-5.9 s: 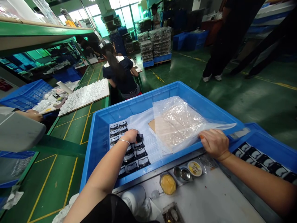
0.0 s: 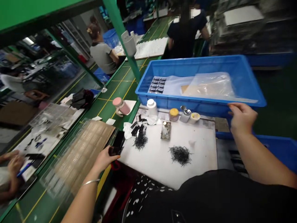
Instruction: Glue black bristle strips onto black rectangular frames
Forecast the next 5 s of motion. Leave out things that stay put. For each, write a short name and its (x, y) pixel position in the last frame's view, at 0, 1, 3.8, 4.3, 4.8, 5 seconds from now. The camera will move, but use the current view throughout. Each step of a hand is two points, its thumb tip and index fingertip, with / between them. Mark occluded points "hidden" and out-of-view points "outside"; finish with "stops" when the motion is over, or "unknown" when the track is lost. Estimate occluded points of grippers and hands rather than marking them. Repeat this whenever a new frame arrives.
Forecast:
stack of black rectangular frames: (114, 151) (152, 142) (153, 152) stops
left hand: (119, 154)/(115, 150) (157, 151)/(153, 141) unknown
right hand: (232, 103)/(217, 108) (200, 177)/(199, 176) (180, 181)/(177, 177) (179, 181)/(177, 177) (179, 183)/(177, 182) (179, 180)/(178, 180)

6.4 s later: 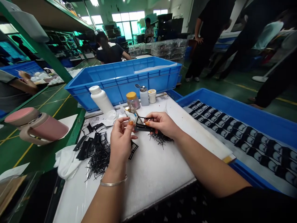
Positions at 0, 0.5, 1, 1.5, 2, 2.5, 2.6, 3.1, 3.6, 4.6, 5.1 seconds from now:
black rectangular frame: (144, 125) (151, 115) (144, 121) (138, 128) (138, 127) (138, 127) (137, 127) (136, 127) (135, 130) (136, 131) (135, 132)
thin black bristle strip: hidden hidden (143, 131) (139, 133) (138, 132) (138, 131) (137, 131) (136, 132) (137, 133) hidden hidden
left hand: (134, 122)/(130, 120) (148, 134)/(152, 137) (145, 134)/(142, 129) (140, 134)/(140, 134) (138, 133)/(139, 134) (138, 134)/(138, 134) (137, 133)/(138, 133) (137, 133)/(136, 133) (133, 133)/(135, 133) (136, 131)/(130, 129) unknown
right hand: (146, 121)/(145, 121) (151, 113)/(152, 114) (148, 124)/(142, 117) (143, 139)/(134, 128) (143, 138)/(134, 125) (144, 138)/(135, 123) (144, 137)/(135, 122) (144, 135)/(134, 127) (143, 137)/(134, 129) (143, 132)/(139, 134) (142, 133)/(138, 134)

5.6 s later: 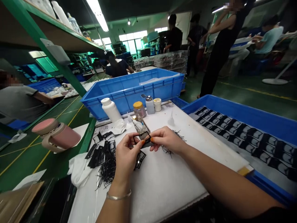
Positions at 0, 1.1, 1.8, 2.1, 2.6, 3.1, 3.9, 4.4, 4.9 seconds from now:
black rectangular frame: (144, 139) (141, 146) (140, 148) (140, 147) (141, 143) (141, 142) (143, 142) (142, 143) (144, 144)
thin black bristle strip: hidden hidden (111, 172) (108, 166) (128, 146) (138, 145) (142, 145) (142, 146) (142, 148)
left hand: (143, 139)/(139, 134) (109, 167)/(114, 167) (108, 174)/(112, 175) (105, 173)/(111, 164) (126, 144)/(128, 141) (136, 144)/(133, 143) (138, 146)/(137, 142) (139, 147)/(137, 139) (140, 147)/(137, 139)
right hand: (150, 140)/(143, 141) (144, 145)/(143, 145) (143, 147)/(143, 146) (143, 145)/(142, 146) (145, 141)/(144, 143) (145, 140)/(145, 143) (145, 140)/(144, 142) (145, 143)/(143, 143) (144, 147)/(143, 147)

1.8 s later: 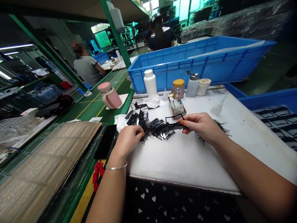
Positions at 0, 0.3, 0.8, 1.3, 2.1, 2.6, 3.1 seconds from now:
black rectangular frame: (175, 123) (175, 121) (177, 119) (178, 118) (179, 118) stops
thin black bristle strip: (143, 133) (142, 128) (167, 115) (174, 119) (177, 120) (177, 121) (177, 123)
left hand: (142, 133)/(144, 135) (140, 132)/(144, 127) (166, 112)/(167, 112) (172, 117)/(169, 116) (174, 120)/(173, 116) stops
right hand: (180, 122)/(177, 122) (180, 120)/(177, 122) (183, 117)/(179, 120) (183, 116)/(181, 120) (183, 117)/(180, 119) (181, 119)/(178, 119) (180, 123)/(178, 122)

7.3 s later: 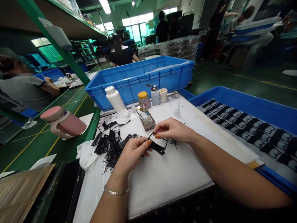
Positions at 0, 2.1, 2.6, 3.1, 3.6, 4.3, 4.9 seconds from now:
black rectangular frame: (157, 143) hidden (128, 132) (133, 134) (139, 134) stops
small white glue squeeze bottle: (177, 111) (178, 110) (165, 100) (164, 119) (160, 124) (159, 126) (158, 126)
right hand: (155, 136)/(154, 135) (173, 110)/(175, 109) (162, 99)/(167, 98) (158, 121)/(157, 117) (154, 127)/(154, 123) (153, 128)/(153, 125) (153, 129)/(153, 126)

